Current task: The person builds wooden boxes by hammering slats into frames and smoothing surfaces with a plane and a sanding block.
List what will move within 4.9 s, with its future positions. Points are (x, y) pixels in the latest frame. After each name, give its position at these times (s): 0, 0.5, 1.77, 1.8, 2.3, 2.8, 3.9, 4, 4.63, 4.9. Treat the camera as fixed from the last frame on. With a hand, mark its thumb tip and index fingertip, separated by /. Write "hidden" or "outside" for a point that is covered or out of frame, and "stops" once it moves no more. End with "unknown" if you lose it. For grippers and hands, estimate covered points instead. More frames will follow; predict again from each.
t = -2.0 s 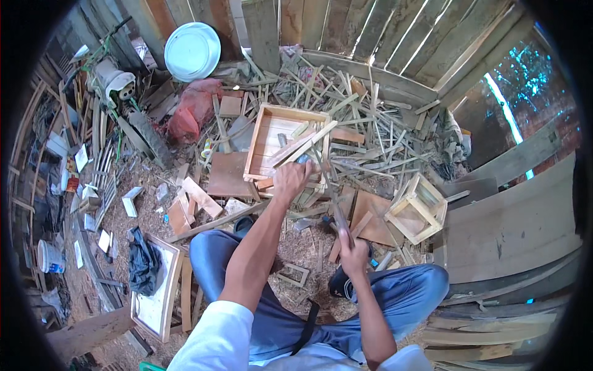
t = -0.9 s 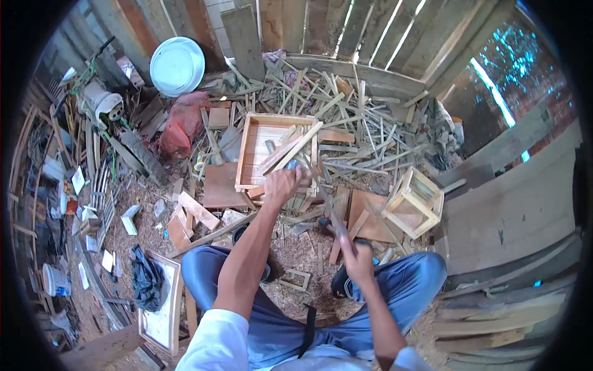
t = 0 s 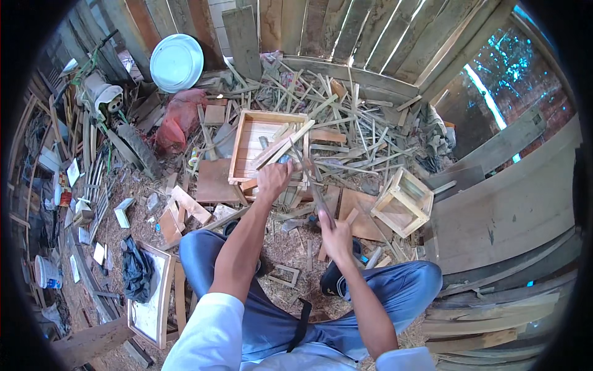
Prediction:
hand saw: (314, 188) (308, 173) (318, 202) (318, 202) (324, 196) (330, 206) (323, 197) (311, 172) (326, 202) (322, 198)
long pale wooden slat: (289, 144) (289, 144) (289, 143) (288, 142) (289, 141) (296, 144) (305, 151) (305, 148) (302, 146) (298, 145)
short pinkish wooden slat: (273, 149) (273, 149) (271, 149) (271, 148) (276, 145) (282, 143) stops
left hand: (292, 159)/(282, 172) (294, 162)/(289, 166) (284, 151)/(279, 154) (285, 150)/(278, 151) (281, 145)/(268, 140) (280, 146)/(265, 137) (282, 152)/(266, 141) (281, 150)/(266, 139) (285, 149)/(270, 137) (278, 147)/(263, 136)
right hand: (322, 207)/(326, 225) (312, 195)/(316, 213) (335, 232)/(337, 253) (334, 232)/(336, 254) (342, 223)/(345, 243) (345, 231)/(347, 250) (331, 216)/(331, 230) (324, 202)/(325, 214) (343, 231)/(344, 250) (336, 223)/(338, 240)

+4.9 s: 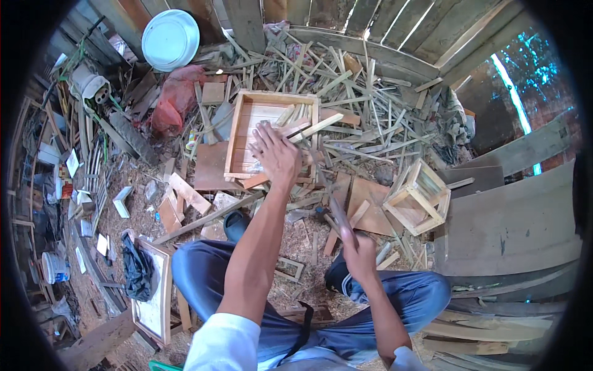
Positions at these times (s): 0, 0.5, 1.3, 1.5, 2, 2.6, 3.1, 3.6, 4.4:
hand saw: (334, 199) (331, 189) (324, 177) (322, 182) (321, 172) (321, 174) (320, 175) (322, 178) (325, 176)
long orange-brown wood strip: (268, 176) (269, 173) (271, 176) (269, 181) (266, 176) (281, 179) (281, 179) (274, 183) (265, 169)
long pale wooden slat: (308, 133) (308, 122) (311, 130) (306, 133) (313, 136) (293, 122) (257, 117) (263, 116) (263, 116)
short pinkish wooden slat: (291, 132) (290, 122) (292, 128) (287, 133) (288, 133) (279, 128) (241, 123) (248, 130) (248, 130)
left hand: (285, 134)/(266, 120) (287, 135)/(269, 119) (285, 135)/(268, 120) (286, 143)/(274, 135) (302, 144)/(286, 131) (280, 138)/(270, 132) (258, 131)/(249, 122) (281, 133)/(269, 129) (284, 131)/(264, 121)
right hand: (348, 231)/(348, 247) (342, 213)/(341, 228) (341, 211)/(343, 232) (338, 211)/(337, 231) (333, 210)/(333, 228) (331, 207)/(328, 219) (330, 206)/(329, 225) (336, 210)/(337, 230) (340, 209)/(342, 231)

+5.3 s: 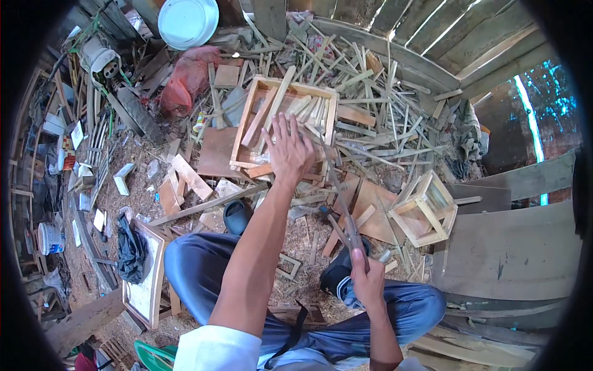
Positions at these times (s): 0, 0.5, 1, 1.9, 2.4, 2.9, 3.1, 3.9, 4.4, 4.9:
hand saw: (343, 209) (334, 169) (337, 178) (331, 155) (335, 161) (332, 161) (336, 159) (346, 148) (351, 179) (355, 200)
long orange-brown wood strip: (281, 166) (288, 165) (285, 165) (285, 168) (281, 172) (270, 176) (276, 182) (305, 175) (305, 177) (301, 171)
left hand: (303, 134)/(291, 112) (306, 134)/(291, 108) (306, 137)/(291, 110) (308, 141)/(292, 112) (307, 137)/(290, 110) (308, 135)/(295, 116) (321, 152)/(315, 140) (317, 141)/(305, 144) (320, 142)/(312, 145) (322, 143)/(310, 152)
right hand: (357, 248)/(355, 271) (342, 208)/(339, 223) (348, 215)/(348, 235) (344, 189)/(346, 209) (345, 192)/(341, 213) (342, 194)/(336, 210) (349, 188)/(344, 213) (357, 186)/(347, 210) (364, 209)/(359, 228) (366, 229)/(362, 241)

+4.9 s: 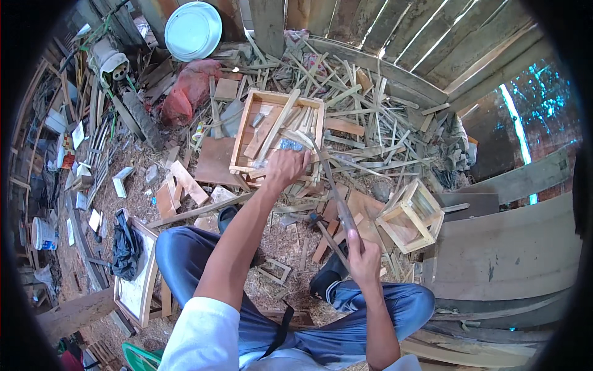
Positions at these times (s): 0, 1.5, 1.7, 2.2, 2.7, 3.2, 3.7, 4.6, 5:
hand saw: (338, 199) (340, 204) (322, 165) (337, 213) (338, 197) (323, 163) (336, 204) (324, 168) (320, 159)
right hand: (349, 225)/(347, 239) (350, 232)/(348, 249) (334, 198)/(337, 220) (347, 235)/(345, 248) (348, 219)/(347, 239) (337, 196)/(337, 212) (345, 223)/(342, 236) (341, 199)/(338, 213) (334, 190)/(333, 209)

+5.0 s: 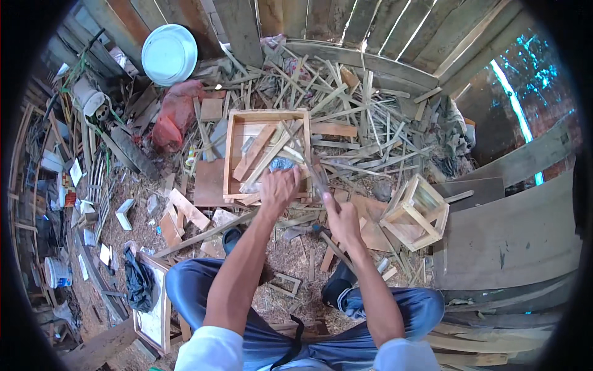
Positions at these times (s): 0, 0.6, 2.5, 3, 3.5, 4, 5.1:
hand saw: (314, 174) (312, 178) (329, 181) (332, 203) (323, 184) (343, 213) (324, 189)
left hand: (297, 168)/(290, 182) (294, 166)/(289, 176) (300, 163)/(292, 179) (299, 164)/(291, 182) (295, 160)/(286, 176) (297, 164)/(288, 176) (297, 163)/(289, 162)
right hand: (332, 206)/(333, 223) (325, 203)/(328, 219) (337, 217)/(338, 233) (352, 233)/(358, 254) (338, 218)/(338, 236) (370, 241)/(374, 270) (339, 223)/(338, 240)

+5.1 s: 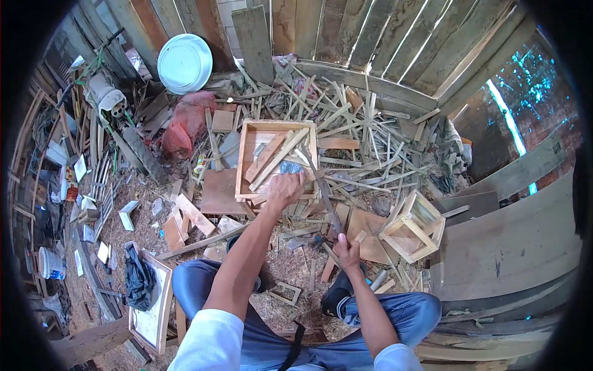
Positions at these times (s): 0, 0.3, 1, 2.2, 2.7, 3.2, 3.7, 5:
hand saw: (327, 201) (329, 201) (326, 197) (337, 214) (330, 202) (342, 217) (326, 185) (318, 183)
left hand: (303, 176)/(295, 176) (309, 181)/(301, 177) (302, 173)/(296, 178) (306, 173)/(299, 184) (307, 173)/(300, 183) (307, 175)/(300, 186) (306, 173)/(297, 188) (300, 171)/(292, 187)
right hand: (340, 233)/(339, 250) (346, 227)/(346, 248) (342, 225)/(340, 248) (358, 243)/(361, 267) (351, 230)/(352, 252) (363, 241)/(367, 268) (345, 216)/(339, 238) (333, 206)/(337, 226)

